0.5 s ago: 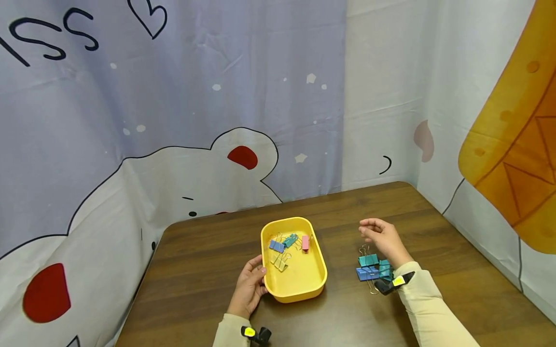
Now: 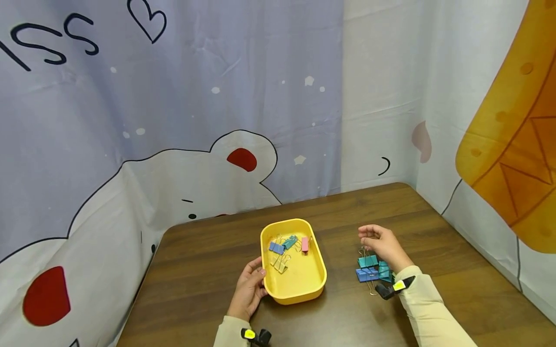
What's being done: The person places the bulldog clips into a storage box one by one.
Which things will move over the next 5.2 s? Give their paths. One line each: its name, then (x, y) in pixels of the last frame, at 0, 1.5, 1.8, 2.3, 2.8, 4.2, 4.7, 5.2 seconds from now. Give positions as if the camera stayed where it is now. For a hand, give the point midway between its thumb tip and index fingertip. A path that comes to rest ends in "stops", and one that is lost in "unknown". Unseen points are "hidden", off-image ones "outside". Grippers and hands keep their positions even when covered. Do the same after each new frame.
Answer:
medium teal bulldog clip: (367, 261) (360, 255) (351, 251) (336, 247) (327, 246) (306, 264) stops
right hand: (357, 233) (352, 231) (346, 227) (332, 223) (317, 222) (295, 230) (302, 228) (327, 226)

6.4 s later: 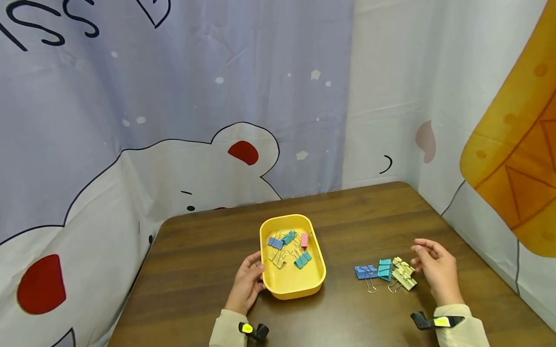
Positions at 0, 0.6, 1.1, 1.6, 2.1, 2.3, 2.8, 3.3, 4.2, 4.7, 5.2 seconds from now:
medium yellow bulldog clip: (400, 263) (400, 263) (400, 263) (400, 263) (400, 263) (400, 263) (397, 261) (395, 259) (390, 240) (363, 228) (339, 227)
right hand: (411, 242) (414, 249) (411, 250) (411, 249) (411, 252) (407, 253) (402, 253) (400, 251) (397, 238) (369, 226) (346, 223)

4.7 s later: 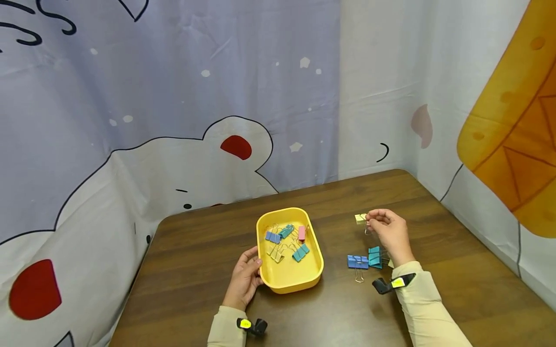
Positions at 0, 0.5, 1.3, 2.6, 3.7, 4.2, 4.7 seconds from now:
medium yellow bulldog clip: (361, 219) (336, 219) (299, 227) (292, 244) stops
left hand: (260, 252) (260, 252) (261, 248) (266, 240) stops
right hand: (366, 217) (343, 215) (306, 223) (328, 211) (383, 231) (380, 239) (379, 241)

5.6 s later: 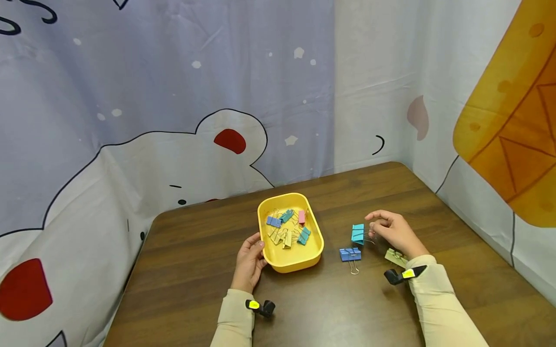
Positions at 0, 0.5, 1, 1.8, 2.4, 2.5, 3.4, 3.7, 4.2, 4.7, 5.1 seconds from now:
large teal bulldog clip: (358, 234) (332, 225) (310, 223) (280, 242) (278, 252) stops
right hand: (366, 221) (342, 214) (320, 213) (287, 229) (310, 217) (318, 217) (350, 228) (350, 232) (347, 237) stops

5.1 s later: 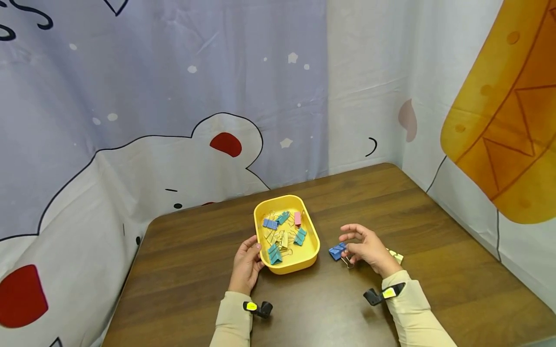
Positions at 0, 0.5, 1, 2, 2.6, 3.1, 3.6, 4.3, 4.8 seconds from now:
large blue bulldog clip: (337, 251) (332, 231) (307, 224) (291, 256) stops
large yellow bulldog clip: (395, 257) (395, 257) (395, 257) (395, 257) (395, 257) (395, 257) (390, 257) (386, 255) (383, 253)
right hand: (343, 237) (338, 222) (312, 213) (319, 216) (370, 231) (379, 242) (381, 249) (377, 249) (375, 245)

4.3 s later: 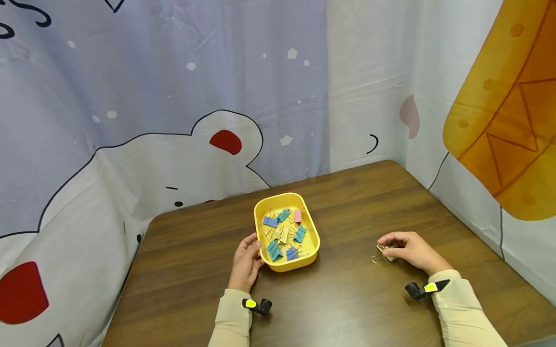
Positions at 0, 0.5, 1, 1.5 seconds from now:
large yellow bulldog clip: (387, 253) (384, 250) (373, 239) (340, 228)
right hand: (378, 247) (376, 243) (365, 232) (332, 220)

